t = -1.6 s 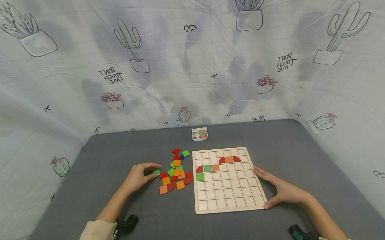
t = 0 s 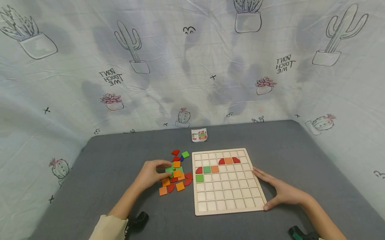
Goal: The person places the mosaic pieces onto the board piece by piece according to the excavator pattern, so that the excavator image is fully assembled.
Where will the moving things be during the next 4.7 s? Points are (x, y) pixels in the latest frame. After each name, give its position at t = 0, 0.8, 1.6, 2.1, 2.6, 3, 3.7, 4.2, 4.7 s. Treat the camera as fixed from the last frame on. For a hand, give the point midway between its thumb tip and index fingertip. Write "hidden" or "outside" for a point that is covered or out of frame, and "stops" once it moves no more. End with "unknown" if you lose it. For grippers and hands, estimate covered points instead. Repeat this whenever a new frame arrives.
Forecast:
mint green square tile: (169, 170) (219, 165) (224, 167) stops
bright green square tile: (185, 155) (185, 155) (185, 155) (185, 155) (185, 155) (186, 154) (185, 155) (193, 156) (222, 173)
left hand: (170, 171) (221, 168) (226, 170) (219, 166) (184, 158) (184, 154) (187, 155) (194, 156) (224, 175)

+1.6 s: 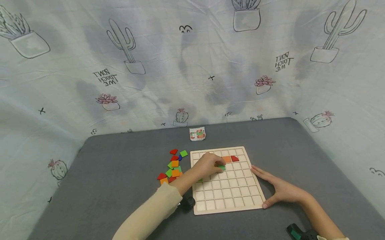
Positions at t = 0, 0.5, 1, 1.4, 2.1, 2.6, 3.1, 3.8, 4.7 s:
bright green square tile: (184, 153) (184, 153) (184, 153) (184, 154) (183, 155) (190, 156) (220, 174) (223, 175) (223, 175)
left hand: (224, 170) (217, 168) (182, 159) (182, 155) (185, 156) (192, 156) (222, 176) (226, 179) (185, 158)

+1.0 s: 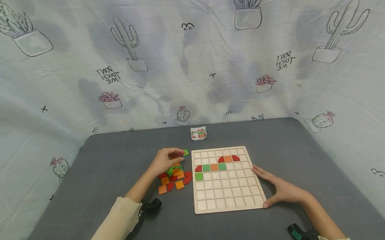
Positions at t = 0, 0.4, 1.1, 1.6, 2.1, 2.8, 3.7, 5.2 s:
bright green square tile: (186, 153) (185, 153) (184, 154) (191, 155) (221, 173) (224, 174) stops
left hand: (183, 157) (183, 154) (186, 154) (193, 155) (223, 175) (227, 178) (187, 156) (172, 149)

